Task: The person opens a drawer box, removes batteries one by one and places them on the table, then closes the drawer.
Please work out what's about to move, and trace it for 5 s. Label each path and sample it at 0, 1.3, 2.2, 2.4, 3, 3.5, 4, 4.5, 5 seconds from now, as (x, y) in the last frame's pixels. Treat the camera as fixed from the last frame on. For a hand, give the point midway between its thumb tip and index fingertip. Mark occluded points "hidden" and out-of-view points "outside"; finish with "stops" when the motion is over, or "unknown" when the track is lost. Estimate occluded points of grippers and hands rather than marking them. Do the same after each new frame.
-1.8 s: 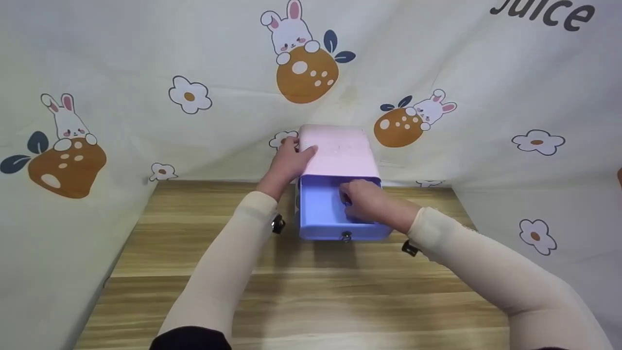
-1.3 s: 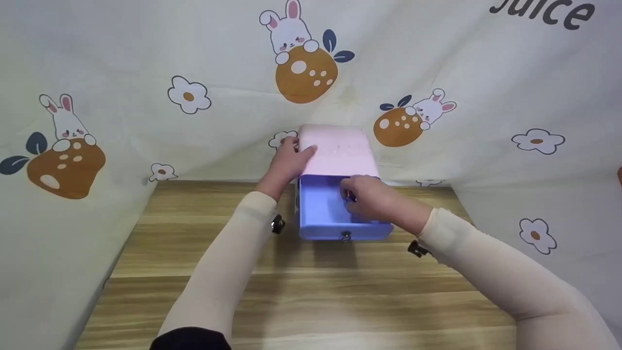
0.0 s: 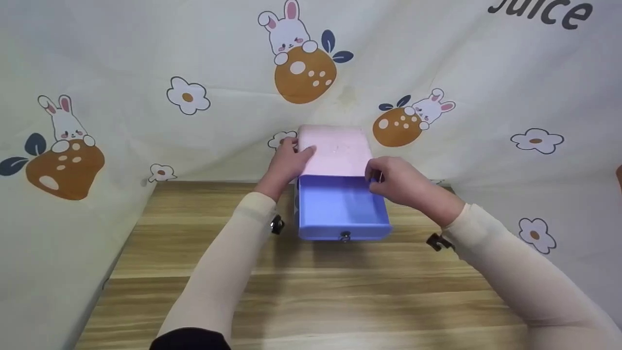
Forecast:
pair of yellow and dark blue batteries: (375, 178) (404, 168) (406, 164) (406, 164) (404, 166) (399, 172) (396, 178) (393, 186) (390, 192)
right hand: (367, 186) (391, 163) (396, 157) (396, 157) (395, 159) (391, 167) (389, 173) (385, 183) (385, 188)

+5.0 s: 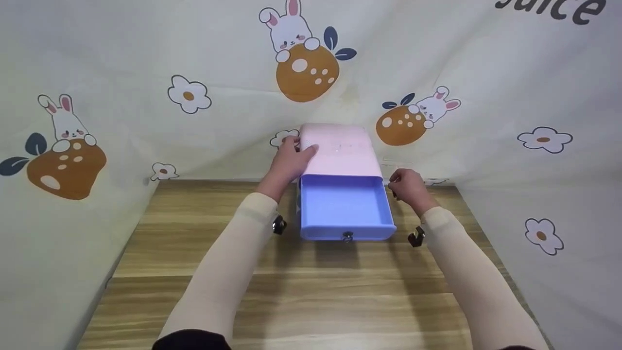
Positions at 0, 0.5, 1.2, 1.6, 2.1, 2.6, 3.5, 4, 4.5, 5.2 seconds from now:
right hand: (389, 188) (385, 192) (383, 196) (383, 197) (381, 197) (382, 198) (386, 189) (395, 190) (372, 237) (348, 257)

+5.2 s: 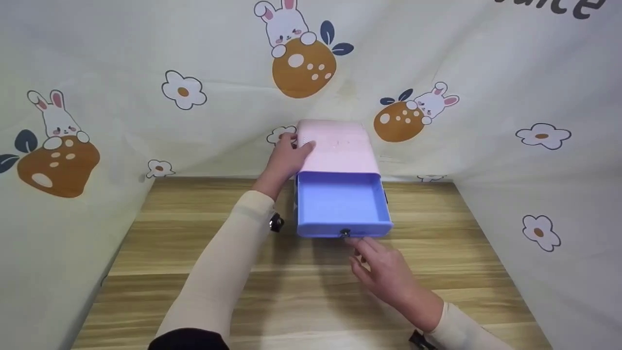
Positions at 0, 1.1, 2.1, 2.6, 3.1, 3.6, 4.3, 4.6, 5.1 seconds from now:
blue plastic drawer: (343, 205) (343, 205) (343, 205) (343, 201) (342, 198) (341, 194) (339, 190) stops
right hand: (345, 254) (343, 244) (340, 244) (340, 238) (339, 233) (338, 226) (337, 219) (336, 218) (334, 212)

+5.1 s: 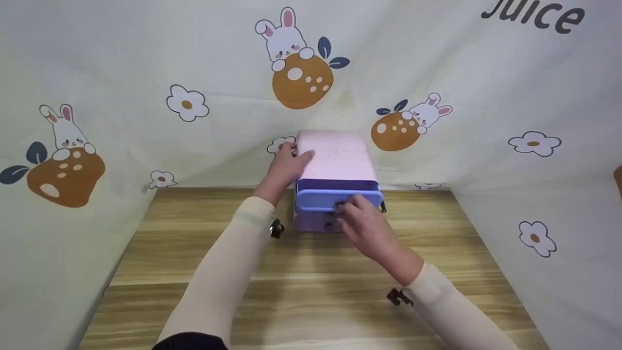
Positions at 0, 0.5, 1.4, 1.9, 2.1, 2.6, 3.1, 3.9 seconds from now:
right hand: (334, 220) (333, 215) (332, 209) (332, 206) (332, 206) (332, 205) (335, 213) (327, 229)

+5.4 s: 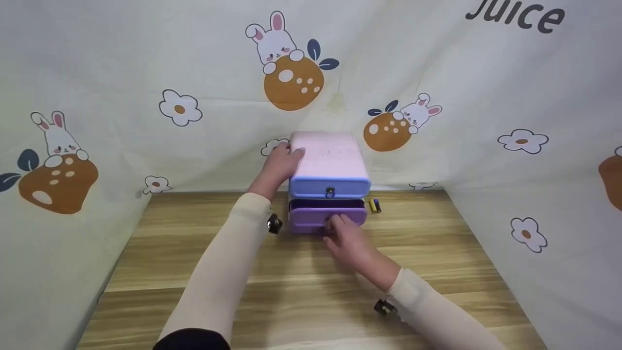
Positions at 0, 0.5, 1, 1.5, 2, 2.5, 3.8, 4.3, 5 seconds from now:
purple plastic drawer: (328, 213) (327, 215) (328, 216) (328, 217) (329, 218) (329, 220) (329, 227) stops
right hand: (323, 236) (325, 238) (327, 238) (328, 240) (329, 241) (329, 245) (332, 259) (332, 263) (333, 270)

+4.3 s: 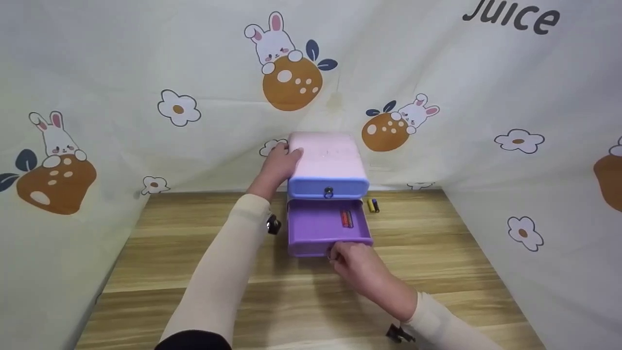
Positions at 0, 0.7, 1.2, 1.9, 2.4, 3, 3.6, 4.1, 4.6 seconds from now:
right hand: (331, 263) (332, 270) (332, 272) (329, 275) (336, 255) (336, 233) (337, 228) stops

